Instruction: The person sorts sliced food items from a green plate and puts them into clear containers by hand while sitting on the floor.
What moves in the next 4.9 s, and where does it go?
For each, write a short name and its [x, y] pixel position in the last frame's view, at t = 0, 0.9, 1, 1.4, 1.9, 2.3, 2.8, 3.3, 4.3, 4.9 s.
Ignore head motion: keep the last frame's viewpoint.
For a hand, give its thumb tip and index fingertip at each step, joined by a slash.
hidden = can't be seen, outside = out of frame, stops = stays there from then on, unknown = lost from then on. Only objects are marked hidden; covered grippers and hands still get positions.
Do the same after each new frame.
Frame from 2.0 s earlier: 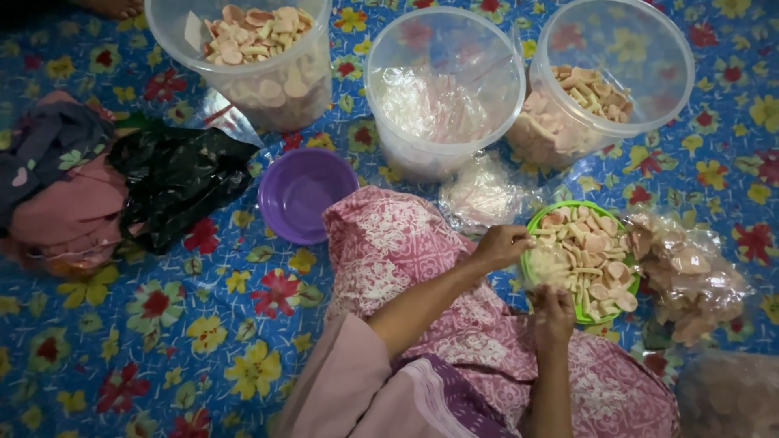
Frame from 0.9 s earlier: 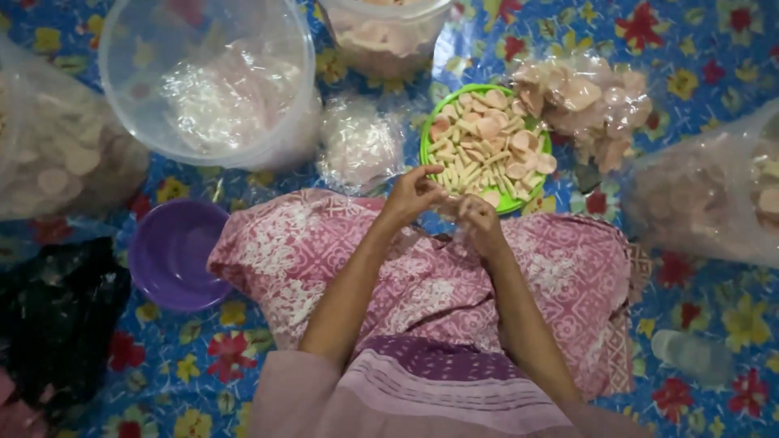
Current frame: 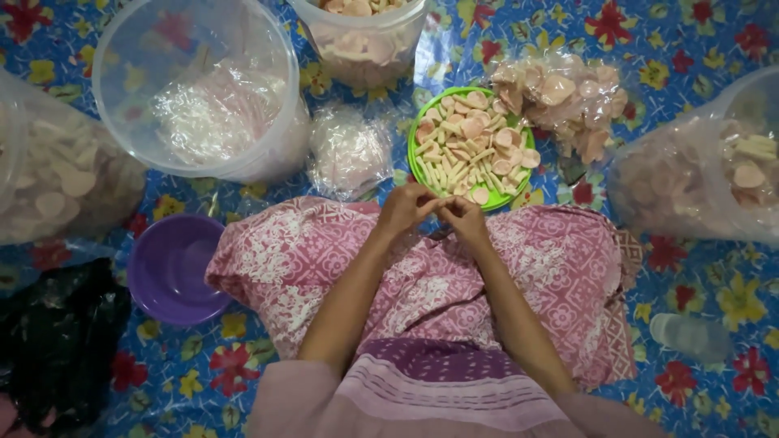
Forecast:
pale yellow snack sticks: hidden hidden hidden hidden hidden [470, 192] [456, 191] [447, 195] [434, 195] [433, 205]
left hand: [439, 208]/[435, 203] [437, 201]/[428, 204] [443, 201]/[437, 201] [443, 209]/[441, 179] [433, 195]/[430, 177] [429, 193]/[426, 177] [430, 194]/[428, 178] [435, 203]/[434, 186] [434, 203]/[435, 180] [433, 196]/[431, 194]
right hand: [436, 209]/[438, 204] [444, 214]/[439, 209] [447, 215]/[441, 209] [450, 213]/[442, 206] [449, 195]/[455, 172] [468, 190]/[468, 178] [470, 195]/[473, 187] [462, 196]/[464, 188] [435, 213]/[449, 185] [440, 210]/[444, 196]

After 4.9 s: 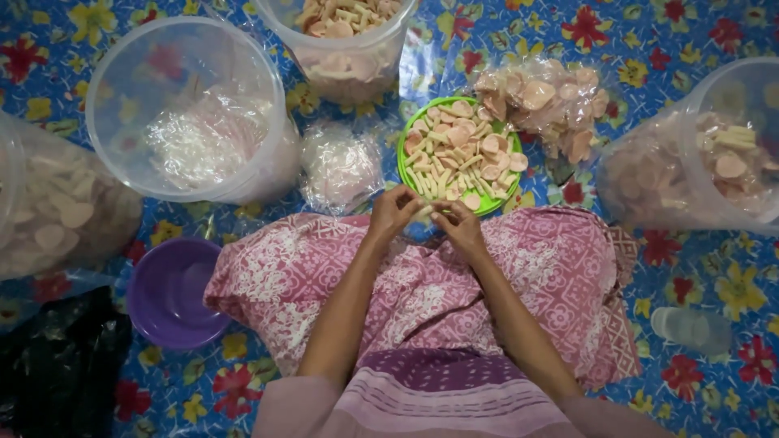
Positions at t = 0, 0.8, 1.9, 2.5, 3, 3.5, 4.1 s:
small clear plastic bag: [421, 218] [419, 200] [424, 205] [422, 208] [426, 212] [424, 213] [419, 220]
pale yellow snack sticks: [422, 213] [414, 190] [415, 192] [413, 198] [417, 199] [418, 200] [414, 218]
left hand: [422, 204]/[420, 202] [416, 195]/[414, 186] [416, 194]/[413, 185] [424, 203]/[422, 190] [428, 207]/[426, 194] [429, 208]/[423, 196] [424, 210]/[422, 205]
right hand: [430, 216]/[433, 203] [438, 191]/[449, 184] [457, 207]/[447, 198] [452, 205]/[440, 198] [434, 212]/[439, 201] [428, 218]/[437, 196] [431, 220]/[433, 196]

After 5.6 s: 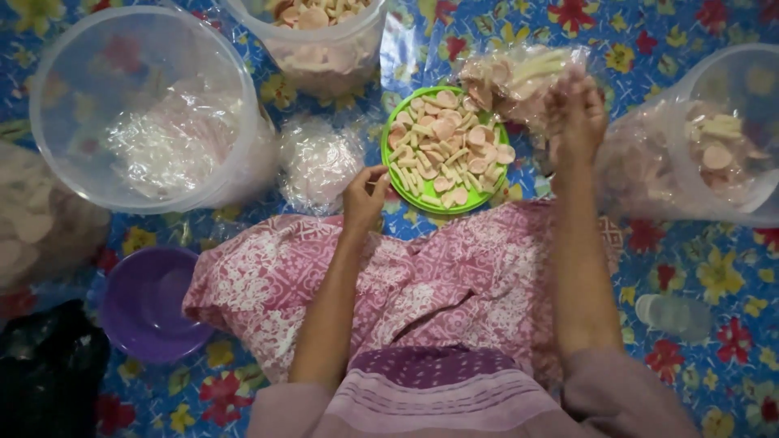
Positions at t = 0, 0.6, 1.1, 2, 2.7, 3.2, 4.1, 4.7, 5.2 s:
small clear plastic bag: hidden hidden hidden [404, 193] [426, 188] [429, 200] [420, 217] [422, 215] [421, 210]
left hand: [386, 180]/[388, 171] [335, 177]/[323, 162] [341, 179]/[316, 161] [391, 184]/[391, 177] [405, 200]/[404, 181] [366, 176]/[361, 166] [421, 205]/[420, 204] [419, 208]/[412, 206] [417, 200]/[413, 189]
right hand: [577, 83]/[576, 71] [438, 201]/[436, 191] [434, 206]/[433, 196] [430, 202]/[428, 192] [460, 190]/[459, 185] [438, 199]/[438, 192] [419, 214]/[424, 208] [427, 210]/[427, 205] [431, 218]/[429, 210]

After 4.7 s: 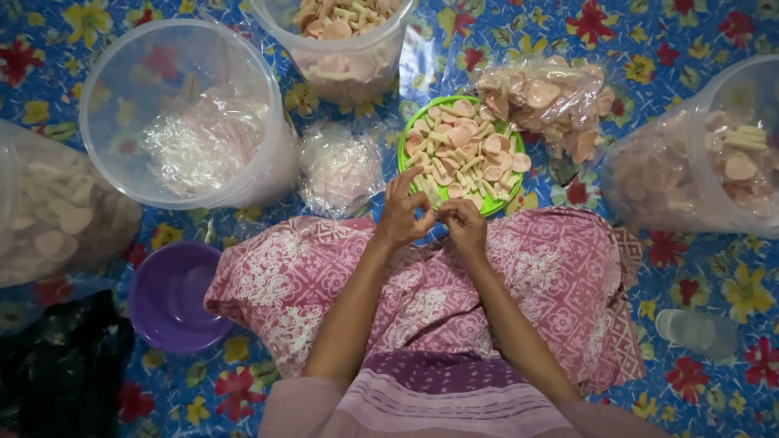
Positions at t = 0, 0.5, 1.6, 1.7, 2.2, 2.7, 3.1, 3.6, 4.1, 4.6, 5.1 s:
small clear plastic bag: [435, 219] [433, 215] [410, 183] [410, 185] [421, 195] [437, 205] [440, 210] [438, 205] [436, 208] [435, 209] [430, 213]
left hand: [432, 212]/[425, 210] [430, 204]/[426, 194] [422, 187]/[419, 176] [423, 189]/[419, 177] [425, 194]/[419, 181] [432, 201]/[429, 187] [432, 207]/[433, 193] [428, 202]/[427, 186] stops
right hand: [439, 215]/[439, 209] [444, 222]/[441, 215] [657, 188]/[715, 154] [661, 174]/[708, 153] [459, 193]/[460, 180] [457, 203]/[463, 191] [456, 204]/[460, 198] [458, 206]/[460, 196] [439, 210]/[446, 200] [443, 208]/[445, 201] [442, 213]/[438, 201]

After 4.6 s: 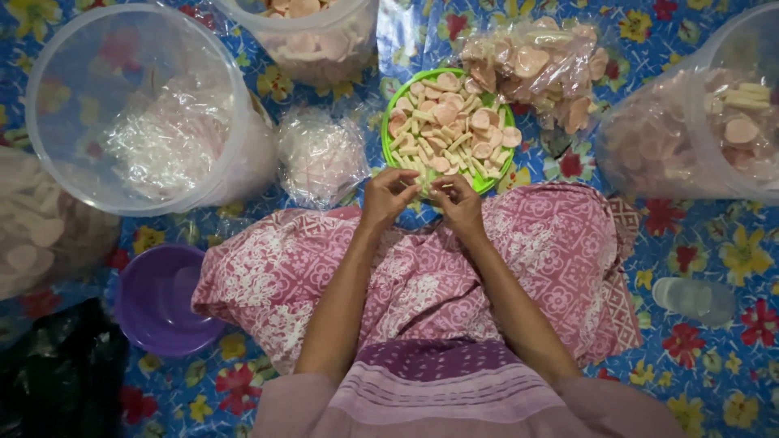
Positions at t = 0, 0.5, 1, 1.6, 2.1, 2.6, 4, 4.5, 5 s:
small clear plastic bag: [422, 193] [417, 199] [418, 199] [413, 183] [405, 183] [405, 183] [421, 198] stops
left hand: [420, 187]/[417, 172] [417, 187]/[416, 170] [416, 192]/[417, 179] [406, 178]/[401, 163] [407, 177]/[401, 163] [406, 178]/[400, 163] [424, 199]/[416, 164] [409, 179]/[405, 175] [404, 184]/[402, 184]
right hand: [430, 193]/[432, 185] [430, 197]/[425, 186] [432, 206]/[425, 192] [443, 173]/[434, 166] [429, 170]/[439, 153] [453, 150]/[453, 145] [434, 193]/[441, 171] [429, 197]/[439, 164] [427, 201]/[431, 171]

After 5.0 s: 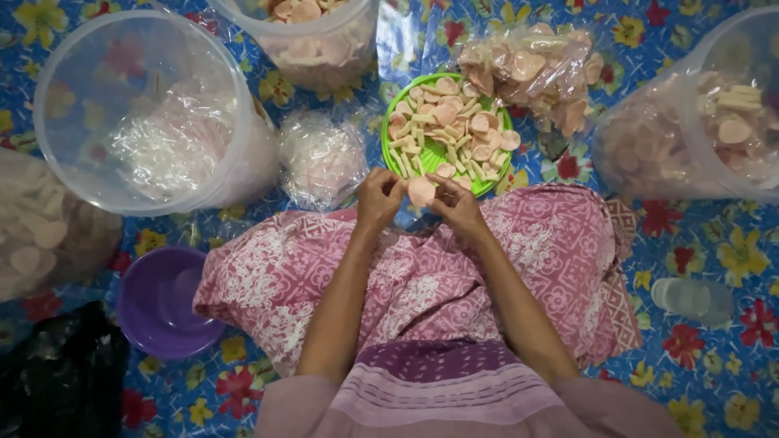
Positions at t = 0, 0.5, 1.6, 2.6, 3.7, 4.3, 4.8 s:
small clear plastic bag: [416, 203] [414, 208] [421, 211] [423, 212] [414, 209] [417, 208] [570, 44]
round pink cracker: [421, 191] [418, 198] [422, 202] [424, 213] [413, 212] [420, 209] [574, 35]
left hand: [403, 186]/[401, 186] [415, 187]/[411, 177] [417, 203]/[416, 189] [417, 211]/[419, 198] [417, 194]/[412, 197] [414, 194]/[401, 194] [381, 172]/[380, 173]
right hand: [426, 203]/[429, 173] [425, 204]/[423, 177] [437, 190]/[438, 179] [432, 193]/[431, 184] [418, 200]/[421, 197] [432, 194]/[434, 196] [606, 57]/[613, 57]

